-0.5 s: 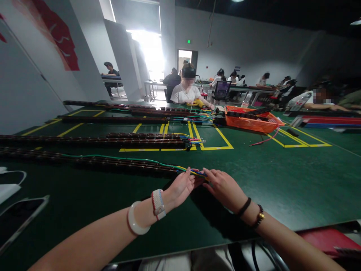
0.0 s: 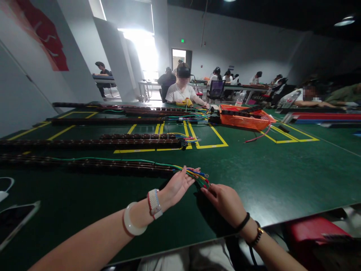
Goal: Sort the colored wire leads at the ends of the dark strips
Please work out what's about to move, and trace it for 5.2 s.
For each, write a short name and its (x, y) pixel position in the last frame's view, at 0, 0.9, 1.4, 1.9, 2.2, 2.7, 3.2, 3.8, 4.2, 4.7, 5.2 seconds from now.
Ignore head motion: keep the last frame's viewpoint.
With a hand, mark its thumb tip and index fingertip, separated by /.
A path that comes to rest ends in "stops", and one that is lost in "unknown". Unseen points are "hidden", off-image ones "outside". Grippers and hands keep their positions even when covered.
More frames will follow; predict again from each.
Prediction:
long green wire lead: (191, 173) (181, 156) (185, 160) stops
yellow wire lead: (193, 173) (191, 172) (192, 171) (192, 171) (190, 168) (188, 164) stops
right hand: (204, 190)/(210, 197) (197, 149)/(201, 153) (199, 154)/(208, 161) (204, 184)/(212, 189) (206, 175)/(214, 180) (202, 166)/(207, 171) (203, 166)/(212, 171) (204, 188)/(212, 192) (203, 189)/(210, 193) (201, 169)/(209, 177) (200, 174)/(210, 181)

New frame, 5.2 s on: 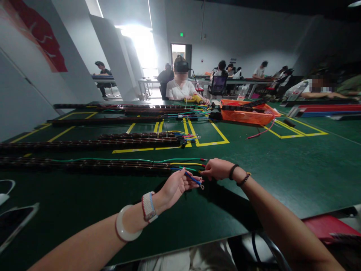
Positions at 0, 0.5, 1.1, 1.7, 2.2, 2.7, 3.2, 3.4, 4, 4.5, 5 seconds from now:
long green wire lead: (184, 159) (184, 159) (184, 159) (184, 159) (184, 159) (180, 166) (178, 165) (177, 165) (171, 165) stops
yellow wire lead: (187, 164) (187, 164) (187, 164) (187, 164) (187, 164) (182, 168) (179, 167) (178, 166) (174, 165) (184, 166) (180, 166)
blue wire lead: (193, 179) (192, 174) (183, 175) (184, 175) (184, 175) (180, 172) (174, 171) (174, 171) (183, 168) (190, 166) (188, 167)
left hand: (187, 168)/(193, 175) (188, 167)/(198, 175) (199, 178)/(202, 199) (202, 184)/(201, 201) (204, 187)/(200, 201) (204, 186)/(200, 200) (189, 166)/(199, 172) (188, 166)/(196, 169) (184, 166)/(188, 165) (185, 162)/(191, 159) (188, 166)/(193, 166)
right hand: (200, 173)/(210, 180) (198, 182)/(206, 186) (199, 182)/(202, 185) (204, 158)/(208, 165) (189, 176)/(185, 159) (186, 175)/(184, 171) (186, 169)/(189, 172) (185, 169)/(191, 172) (186, 171)/(184, 169) (191, 172)/(194, 172) (193, 170)/(193, 171)

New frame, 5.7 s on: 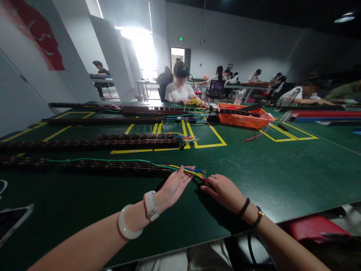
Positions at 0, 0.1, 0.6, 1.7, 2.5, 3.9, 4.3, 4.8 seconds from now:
long green wire lead: (187, 172) (187, 171) (188, 178) (181, 155) (184, 158) stops
yellow wire lead: (191, 172) (190, 171) (191, 173) (189, 172) (190, 171) (183, 159) (184, 163) (185, 162)
right hand: (202, 188)/(209, 189) (202, 189)/(209, 185) (201, 192)/(207, 202) (196, 151)/(200, 154) (200, 172)/(208, 180) (197, 158)/(201, 162) (197, 163)/(207, 168) (210, 187)/(205, 188)

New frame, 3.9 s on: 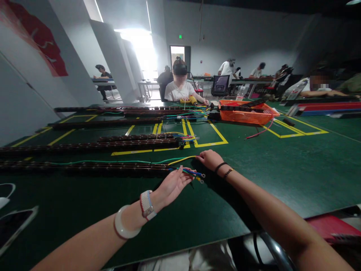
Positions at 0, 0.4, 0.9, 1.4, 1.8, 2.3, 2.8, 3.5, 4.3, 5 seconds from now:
short green wire lead: (193, 176) (192, 175) (190, 173) (189, 175) (187, 166) (188, 167) (187, 165) (185, 168) stops
blue wire lead: (194, 173) (194, 172) (191, 172) (192, 171) (189, 170) (191, 173) (191, 175) (187, 173) (184, 171) (181, 171)
left hand: (184, 167)/(189, 169) (184, 168)/(189, 168) (185, 167)/(190, 168) (185, 167)/(191, 168) (185, 167)/(191, 170) (185, 169)/(190, 171) (185, 169)/(190, 172) (186, 168)/(191, 172) (196, 177)/(202, 193) (197, 178)/(201, 196)
right hand: (197, 158)/(201, 162) (197, 163)/(208, 167) (209, 188)/(206, 188) (199, 187)/(205, 191) (199, 169)/(205, 173) (198, 170)/(206, 173) (197, 166)/(203, 168) (196, 181)/(206, 186) (197, 176)/(208, 180) (197, 161)/(203, 161)

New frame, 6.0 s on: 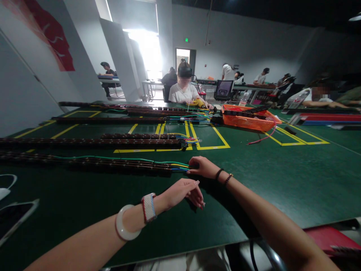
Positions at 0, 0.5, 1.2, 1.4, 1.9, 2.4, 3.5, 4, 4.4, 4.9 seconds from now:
long green wire lead: (180, 163) (180, 164) (172, 165) (172, 166) (173, 168) (188, 174) (182, 158) (185, 161) stops
yellow wire lead: (182, 166) (181, 167) (175, 166) (178, 167) (178, 168) (189, 175) (189, 173) (191, 172) (190, 170) (186, 165)
short green wire lead: (183, 169) hidden hidden hidden hidden hidden hidden hidden hidden (194, 176)
blue wire lead: (180, 171) (176, 170) (185, 170) (188, 170) (191, 172) (194, 175) (195, 173) (195, 171) (195, 170) (196, 174)
left hand: (201, 180)/(202, 199) (193, 173)/(201, 178) (185, 168)/(188, 168) (186, 166)/(190, 167) (189, 169)/(193, 170) stops
right hand: (187, 173)/(189, 167) (188, 170)/(190, 171) (187, 174)/(185, 169) (189, 176)/(195, 171) (195, 175)/(194, 175) (206, 191)/(215, 192) (198, 156)/(205, 160) (202, 172)/(208, 171) (199, 183)/(209, 178) (199, 165)/(207, 168)

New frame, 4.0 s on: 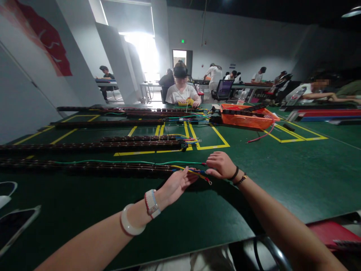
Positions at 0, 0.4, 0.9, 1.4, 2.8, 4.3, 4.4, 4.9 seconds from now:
yellow wire lead: (192, 172) (191, 171) (187, 166) (186, 165) stops
short green wire lead: hidden hidden (195, 176) (196, 176) (189, 167) stops
blue wire lead: (196, 171) (195, 170) (197, 173) (198, 174) (195, 178) (187, 172) stops
left hand: (190, 169)/(195, 169) (190, 168)/(195, 169) (190, 170)/(195, 171) (189, 170)/(194, 171) (187, 169)/(195, 175) (199, 177)/(204, 193) stops
right hand: (203, 172)/(209, 171) (201, 183)/(210, 178) (199, 165)/(208, 168) (199, 165)/(207, 165) (196, 167)/(206, 170) (197, 178)/(204, 181) (197, 181)/(203, 183) (200, 160)/(201, 158)

